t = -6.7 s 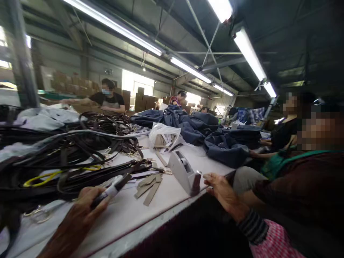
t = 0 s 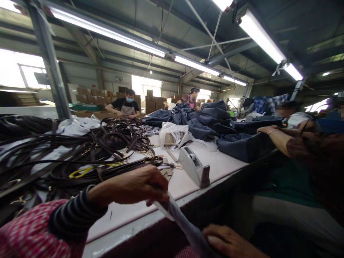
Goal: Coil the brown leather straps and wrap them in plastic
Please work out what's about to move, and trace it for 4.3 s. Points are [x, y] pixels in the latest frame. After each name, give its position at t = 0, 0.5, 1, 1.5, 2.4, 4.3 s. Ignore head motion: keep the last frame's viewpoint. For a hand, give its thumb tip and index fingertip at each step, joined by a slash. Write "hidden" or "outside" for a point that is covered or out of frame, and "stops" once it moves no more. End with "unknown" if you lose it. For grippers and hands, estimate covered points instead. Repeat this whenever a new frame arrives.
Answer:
brown leather strap in plastic sleeve: [183, 222] [166, 221] [171, 212] [177, 209] [161, 209] [159, 211]
left hand: [169, 199]/[159, 206] [168, 200]/[155, 206] [143, 200]/[131, 220] [138, 232]/[135, 248] [159, 187]/[166, 174] [147, 223]/[152, 237]
right hand: [206, 233]/[196, 230] [174, 217]/[172, 232] [188, 214]/[200, 226] [201, 208]/[192, 191] [165, 230]/outside [170, 215]/[169, 212]

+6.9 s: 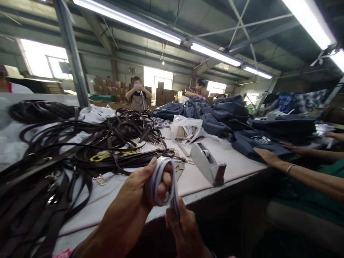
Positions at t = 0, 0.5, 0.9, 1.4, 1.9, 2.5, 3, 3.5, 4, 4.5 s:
brown leather strap in plastic sleeve: [162, 182] [164, 176] [146, 200] [145, 197] [145, 196] [140, 194] [145, 188] [141, 173] [135, 174] [136, 173]
left hand: [162, 163]/[171, 170] [167, 183]/[168, 186] [143, 213]/[139, 211] [135, 208]/[139, 213] [126, 200]/[144, 204] [128, 205]/[141, 202] [143, 196]/[144, 197] [144, 167]/[139, 178] [139, 167]/[138, 176] [139, 166]/[137, 176]
right hand: [171, 208]/[165, 209] [175, 205]/[168, 220] [180, 195]/[177, 191] [161, 187]/[166, 189] [154, 193]/[148, 193] [149, 197]/[151, 195] [152, 192]/[150, 186] [176, 152]/[178, 148] [179, 157]/[181, 152] [179, 157]/[181, 152]

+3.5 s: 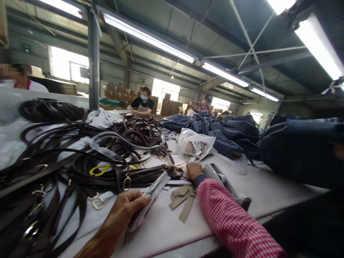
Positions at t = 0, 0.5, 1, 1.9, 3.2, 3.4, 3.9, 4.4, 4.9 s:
brown leather strap in plastic sleeve: [148, 199] [141, 201] [143, 199] [144, 198] [151, 207] [155, 212] [148, 228] [154, 223] [146, 221]
small paper band strip: hidden hidden [175, 181] [177, 183] [160, 216] [163, 221] hidden hidden hidden
left hand: [152, 192]/[144, 206] [148, 191]/[143, 202] [147, 190]/[143, 203] [144, 191]/[148, 192] [159, 206]/[153, 216] [155, 225]/[154, 231] [145, 225]/[151, 232] [151, 217]/[152, 213] [148, 233]/[156, 225]
right hand: [184, 170]/[186, 165] [188, 177]/[189, 171] [188, 176]/[189, 171] [189, 185]/[188, 189] [173, 227]/[164, 223] [168, 231]/[163, 240] [157, 231]/[156, 233] [150, 230]/[151, 227] [154, 225]/[151, 235]

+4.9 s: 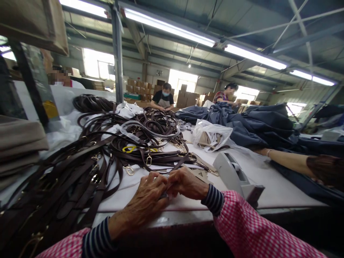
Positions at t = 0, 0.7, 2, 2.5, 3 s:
brown leather strap in plastic sleeve: [165, 188] [163, 176] [165, 179] [164, 174] [162, 172]
small paper band strip: hidden [168, 179] [166, 180] [164, 174] [164, 172]
left hand: [166, 196]/[172, 192] [167, 180]/[165, 183] [168, 183]/[165, 181] [164, 177]/[161, 176] [163, 174]/[161, 178]
right hand: [171, 191]/[168, 197] [176, 183]/[168, 181] [258, 178]/[260, 184] [264, 195]/[270, 207] [194, 182]/[196, 193]

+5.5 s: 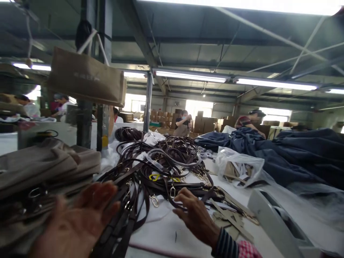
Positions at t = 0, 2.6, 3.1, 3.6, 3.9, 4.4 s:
brown leather strap in plastic sleeve: [171, 158] outside hidden outside outside outside

